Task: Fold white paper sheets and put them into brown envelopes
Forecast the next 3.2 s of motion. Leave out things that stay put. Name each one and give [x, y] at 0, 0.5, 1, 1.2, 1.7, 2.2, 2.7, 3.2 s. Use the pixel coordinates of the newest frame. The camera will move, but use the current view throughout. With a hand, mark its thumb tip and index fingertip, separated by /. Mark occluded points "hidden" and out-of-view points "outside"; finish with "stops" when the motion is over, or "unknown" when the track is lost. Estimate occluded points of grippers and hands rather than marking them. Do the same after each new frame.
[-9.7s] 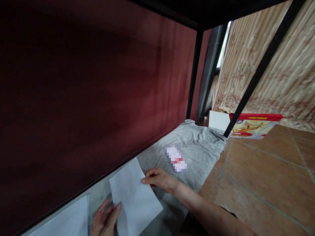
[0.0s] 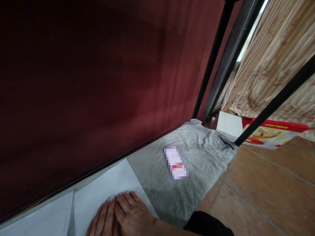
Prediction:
white paper sheet: [111, 200] [112, 205] [111, 216] [112, 222] [119, 216] [112, 222] [117, 216] [114, 219]
right hand: [117, 224]/[114, 203] [119, 230]/[116, 209] [135, 209]/[131, 194] [139, 205]/[133, 195] [145, 198]/[139, 193] [128, 219]/[122, 206] [132, 213]/[128, 198] [122, 235]/[115, 218]

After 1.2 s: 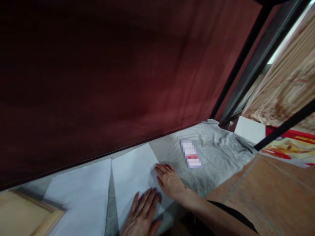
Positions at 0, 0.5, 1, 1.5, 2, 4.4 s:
left hand: [156, 215]/[159, 197] [143, 225]/[149, 214] [145, 208]/[145, 191] [148, 204]/[147, 188] [142, 207]/[144, 190] [123, 208]/[126, 204]
right hand: [158, 178]/[153, 170] [163, 175]/[158, 171] [150, 186]/[145, 176] [153, 183]/[149, 172] [145, 195]/[140, 182] unknown

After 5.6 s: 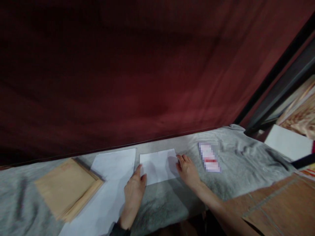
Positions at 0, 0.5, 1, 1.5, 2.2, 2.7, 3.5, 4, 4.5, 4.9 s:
white paper sheet: [159, 166] [159, 166] [159, 166] [160, 166] [161, 166] [161, 165] [168, 168] [167, 173] [165, 167] [164, 163]
left hand: [142, 176]/[139, 167] [157, 172]/[157, 161] [150, 175]/[143, 165] [156, 176]/[156, 164] [159, 177]/[154, 166] [160, 176]/[155, 165] [152, 187]/[163, 170] [149, 195]/[163, 183] [155, 179]/[157, 177] [153, 173]/[148, 162]
right hand: [178, 165]/[174, 157] [160, 167]/[158, 158] [171, 163]/[172, 153] [156, 168]/[153, 160] [179, 162]/[178, 156] [174, 165]/[174, 165] [171, 187]/[166, 193] [177, 169]/[173, 170] [181, 171]/[181, 173] [178, 166]/[176, 166]

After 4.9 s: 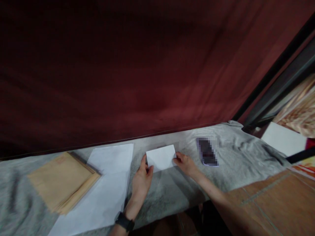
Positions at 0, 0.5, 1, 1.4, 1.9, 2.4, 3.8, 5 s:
white paper sheet: [161, 158] [161, 160] [162, 159] [161, 157] [160, 158] [159, 160] [160, 157] [159, 165]
left hand: [151, 167]/[146, 156] [150, 166]/[147, 156] [159, 164]/[157, 154] [160, 166]/[152, 156] [156, 167]/[150, 156] [151, 169]/[147, 158] [146, 172]/[153, 164] [149, 161]/[147, 162]
right hand: [175, 160]/[174, 161] [170, 159]/[167, 152] [160, 167]/[157, 156] [166, 161]/[164, 152] [165, 161]/[163, 152] [169, 162]/[168, 152] [169, 167]/[168, 153] [166, 162]/[166, 164]

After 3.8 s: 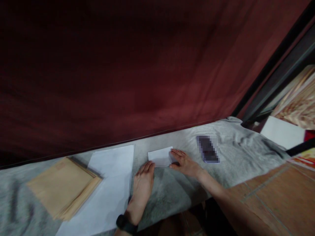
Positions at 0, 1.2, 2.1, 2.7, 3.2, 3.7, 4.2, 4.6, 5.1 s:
white paper sheet: [161, 157] [160, 165] [161, 165] [160, 159] [163, 155] [166, 157] [163, 158] [165, 162] [165, 161]
left hand: [148, 173]/[155, 165] [150, 162]/[149, 162] [150, 164]/[147, 165] [156, 164]/[151, 160] [167, 172]/[153, 154] [161, 168]/[160, 168] [158, 169]/[159, 176] [161, 172]/[168, 188] [169, 171]/[162, 157]
right hand: [171, 166]/[169, 152] [167, 162]/[167, 164] [170, 157]/[167, 157] [168, 158]/[170, 160] [165, 159]/[164, 157] [167, 155]/[163, 158] [176, 153]/[177, 147] [161, 170]/[158, 159] [165, 170]/[160, 160]

